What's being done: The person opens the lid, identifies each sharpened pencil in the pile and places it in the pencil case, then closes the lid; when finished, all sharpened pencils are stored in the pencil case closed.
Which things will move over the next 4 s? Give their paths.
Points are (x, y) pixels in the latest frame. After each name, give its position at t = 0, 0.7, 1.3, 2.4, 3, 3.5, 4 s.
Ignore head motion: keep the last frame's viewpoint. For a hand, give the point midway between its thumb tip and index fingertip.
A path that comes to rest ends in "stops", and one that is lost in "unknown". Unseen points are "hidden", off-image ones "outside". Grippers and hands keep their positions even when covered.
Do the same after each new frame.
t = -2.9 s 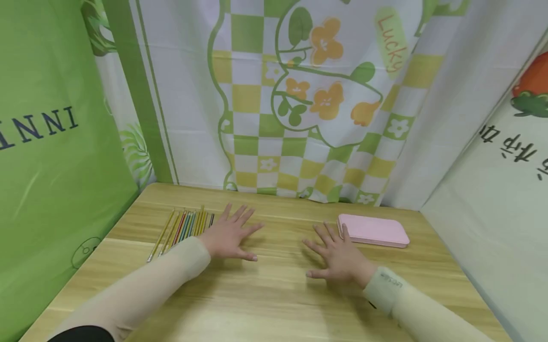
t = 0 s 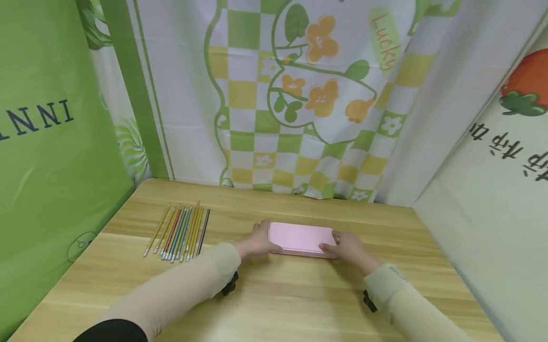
pink pencil case: (301, 239) (294, 244) (292, 244) (292, 248) (295, 243) stops
left hand: (281, 235) (270, 242) (270, 237) (269, 243) (272, 238) (270, 242) (274, 245)
right hand: (330, 239) (307, 252) (301, 247) (306, 239) (310, 223) (309, 206) (313, 205)

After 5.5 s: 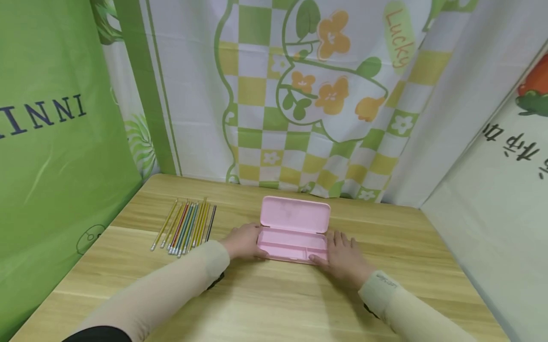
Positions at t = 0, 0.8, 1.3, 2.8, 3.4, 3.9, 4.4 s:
yellow pencil: (164, 225) (164, 225) hidden (172, 219) (224, 203) (262, 218) (283, 231)
left hand: (272, 243) (268, 236) (215, 206) (183, 211) (229, 201) (268, 217) (287, 231)

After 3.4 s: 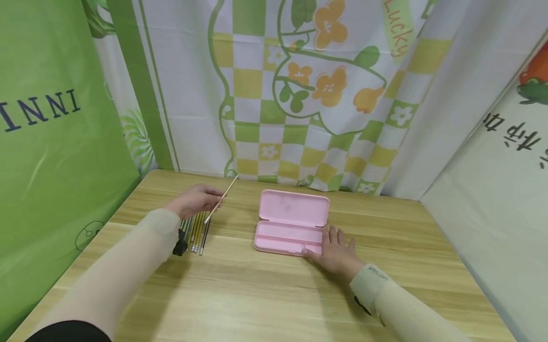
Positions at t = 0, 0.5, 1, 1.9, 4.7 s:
yellow pencil: (222, 199) (260, 213) (282, 226) (289, 237) (289, 238)
left hand: (227, 197) (266, 212) (286, 226) (293, 230) (187, 206)

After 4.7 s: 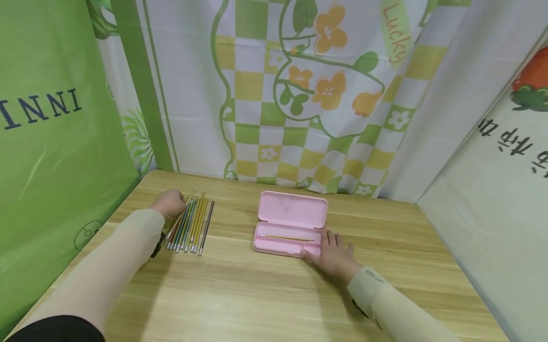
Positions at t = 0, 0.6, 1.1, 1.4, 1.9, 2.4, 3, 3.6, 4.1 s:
yellow pencil: (176, 220) (214, 205) (244, 211) (263, 215) (283, 224) (290, 230) (292, 236) (287, 236) (287, 236)
left hand: (187, 206) (224, 198) (255, 206) (274, 213) (289, 222) (297, 230) (298, 232) (283, 219) (258, 205)

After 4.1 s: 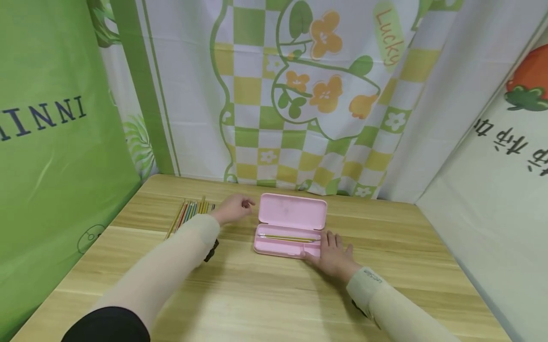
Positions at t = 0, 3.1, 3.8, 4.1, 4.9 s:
yellow pencil: (176, 220) (206, 202) (251, 201) (270, 208) (294, 231)
left hand: (257, 207) (215, 195) (260, 197) (276, 206) (294, 232)

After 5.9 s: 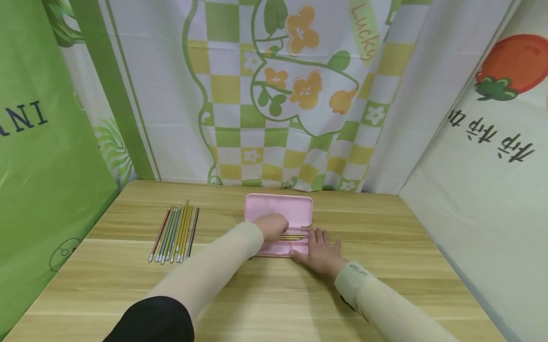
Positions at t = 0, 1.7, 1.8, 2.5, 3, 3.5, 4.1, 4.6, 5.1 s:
red pencil: (159, 235) (159, 235) (159, 235) (163, 234) (166, 233) (170, 226) (207, 209) (231, 208) (258, 214)
left hand: (283, 233) (169, 213) (166, 223) (171, 229) (175, 229) (179, 221) (216, 204) (242, 201) (266, 210)

